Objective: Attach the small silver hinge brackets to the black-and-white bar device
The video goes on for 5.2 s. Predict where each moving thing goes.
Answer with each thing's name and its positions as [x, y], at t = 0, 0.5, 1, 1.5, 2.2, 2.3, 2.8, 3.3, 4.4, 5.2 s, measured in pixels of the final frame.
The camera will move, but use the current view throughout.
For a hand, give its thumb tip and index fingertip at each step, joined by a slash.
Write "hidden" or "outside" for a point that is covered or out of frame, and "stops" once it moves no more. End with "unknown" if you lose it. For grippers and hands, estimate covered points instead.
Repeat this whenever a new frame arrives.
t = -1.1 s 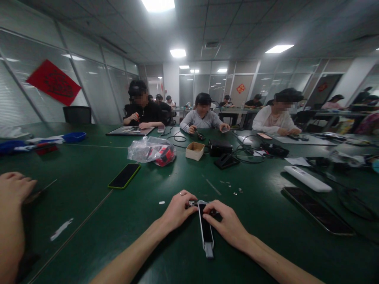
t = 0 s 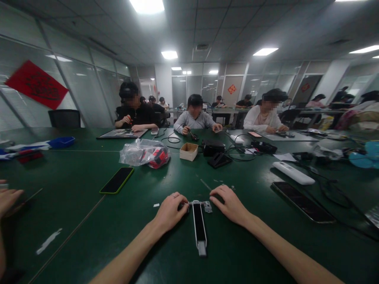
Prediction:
small silver hinge piece: [224, 190] [221, 190] [205, 201] hidden hidden hidden hidden hidden hidden hidden
small silver hinge piece: [232, 189] [232, 189] [232, 189] [232, 189] [232, 189] [232, 189] [232, 189] [232, 187] [205, 201] hidden
right hand: [213, 197]/[212, 196] [223, 192]/[220, 193] [210, 201]/[206, 203] [208, 202]/[205, 203] [206, 204]/[204, 205] [206, 204]/[204, 205] [212, 197]/[210, 197] [232, 188]/[232, 187] [209, 205]/[207, 203] [208, 203]/[205, 203]

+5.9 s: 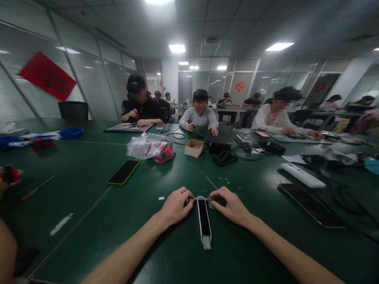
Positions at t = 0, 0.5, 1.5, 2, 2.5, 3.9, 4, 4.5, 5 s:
left hand: [193, 200]/[193, 202] [192, 200]/[193, 202] [193, 200]/[193, 202] [193, 200]/[193, 201] [193, 201]/[193, 200] [202, 206]/[204, 205] [202, 206]/[204, 205] [197, 203]/[201, 202] [190, 199]/[193, 199]
right hand: [213, 202]/[210, 200] [212, 199]/[209, 201] [215, 199]/[209, 200] [228, 187]/[226, 182] [240, 187]/[239, 189] [206, 208]/[204, 207] [206, 208]/[205, 208] [208, 206]/[205, 205] [212, 200]/[209, 200]

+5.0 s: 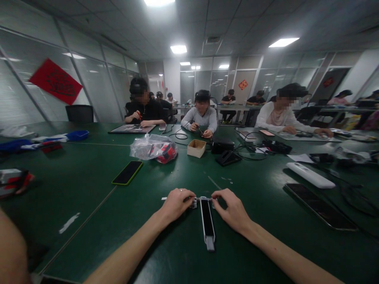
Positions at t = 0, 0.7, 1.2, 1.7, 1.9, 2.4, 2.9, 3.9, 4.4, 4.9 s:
left hand: [192, 198]/[196, 199] [193, 199]/[196, 200] [195, 201]/[197, 200] [195, 201]/[198, 198] [194, 200]/[197, 196] [192, 197]/[196, 192] [205, 207]/[206, 202] [194, 199]/[196, 200] stops
right hand: [215, 200]/[212, 199] [215, 201]/[212, 200] [214, 201]/[211, 201] [217, 199]/[213, 197] [227, 188]/[224, 183] [229, 186]/[227, 187] [209, 201]/[207, 200] [215, 199]/[213, 201] stops

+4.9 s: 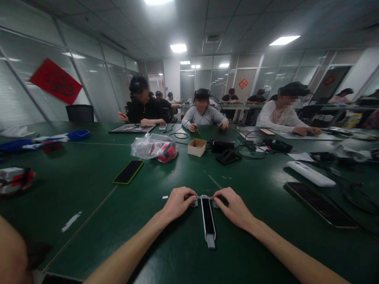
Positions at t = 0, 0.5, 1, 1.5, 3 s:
black-and-white bar device: [208, 218] [207, 218] [207, 218] [207, 217] [253, 169]
left hand: [195, 197]/[197, 198] [195, 199]/[196, 199] [190, 197]/[195, 198] [190, 196]/[195, 198] [184, 191]/[189, 193]
right hand: [216, 199]/[214, 200] [216, 199]/[214, 200] [216, 199]/[213, 200] [216, 199]/[214, 200] [249, 171]/[255, 168]

